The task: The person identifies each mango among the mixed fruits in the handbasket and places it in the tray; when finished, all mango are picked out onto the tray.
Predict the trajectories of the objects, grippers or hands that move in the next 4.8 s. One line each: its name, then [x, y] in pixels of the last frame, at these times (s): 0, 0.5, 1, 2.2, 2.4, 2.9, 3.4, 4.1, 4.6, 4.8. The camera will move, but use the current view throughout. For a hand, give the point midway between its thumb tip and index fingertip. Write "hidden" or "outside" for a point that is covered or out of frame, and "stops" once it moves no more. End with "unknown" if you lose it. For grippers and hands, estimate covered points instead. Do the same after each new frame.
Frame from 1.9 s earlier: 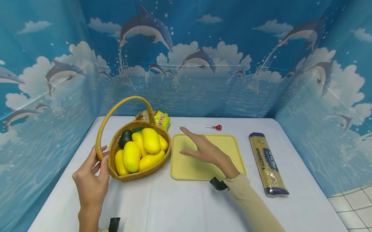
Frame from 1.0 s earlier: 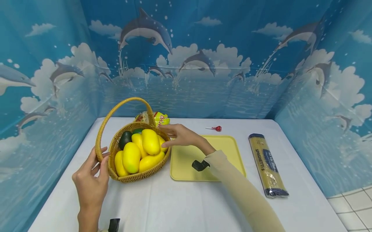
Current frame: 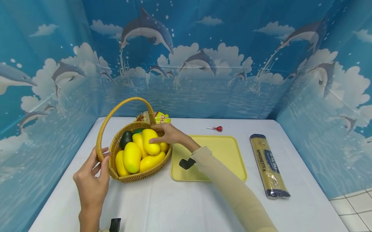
yellow mango: [151, 142] [150, 143] [153, 141] [182, 138] [182, 140] [185, 143] [185, 143] [184, 143] stops
right hand: [156, 134] [155, 135] [160, 133] [189, 131] [189, 133] [191, 137] stops

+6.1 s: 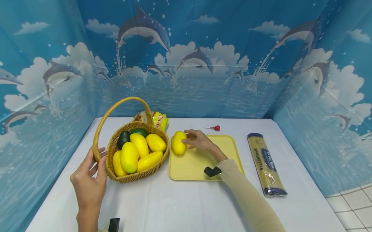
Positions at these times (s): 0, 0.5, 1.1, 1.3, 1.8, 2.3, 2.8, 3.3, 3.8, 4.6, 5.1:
yellow mango with greenish tip: [130, 158] [130, 158] [130, 158] [130, 158] [130, 158] [130, 158] [130, 158] [129, 158] [131, 157] [133, 159] [141, 151]
right hand: [189, 136] [189, 136] [187, 122] [178, 121] [151, 132] [137, 140] [132, 146] [133, 148] [134, 147] [142, 150] [151, 144]

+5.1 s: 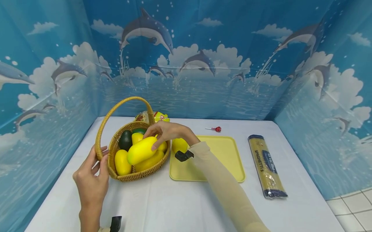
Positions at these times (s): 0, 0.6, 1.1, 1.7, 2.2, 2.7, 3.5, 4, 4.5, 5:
yellow mango with greenish tip: [142, 150] [156, 141] [170, 139] [185, 138] [196, 139] [197, 141] [197, 143] stops
right hand: [153, 144] [167, 138] [179, 137] [190, 134] [200, 134] [202, 135] stops

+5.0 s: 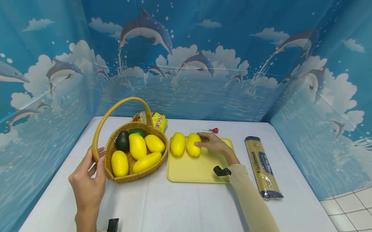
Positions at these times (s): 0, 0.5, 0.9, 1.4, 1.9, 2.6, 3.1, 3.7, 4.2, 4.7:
right hand: [202, 138] [202, 139] [203, 139] [207, 138] [210, 131] [188, 130] [167, 129] [150, 135] [145, 134] [143, 135]

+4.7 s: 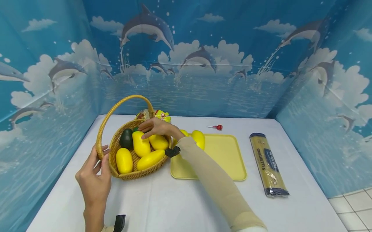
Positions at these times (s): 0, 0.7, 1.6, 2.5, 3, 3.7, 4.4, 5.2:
yellow mango: [141, 144] [141, 144] [144, 140] [162, 131] [185, 130] [206, 133] [214, 142] [214, 143]
right hand: [146, 132] [143, 138] [146, 130] [167, 117] [189, 116] [212, 120] [220, 130] [220, 131]

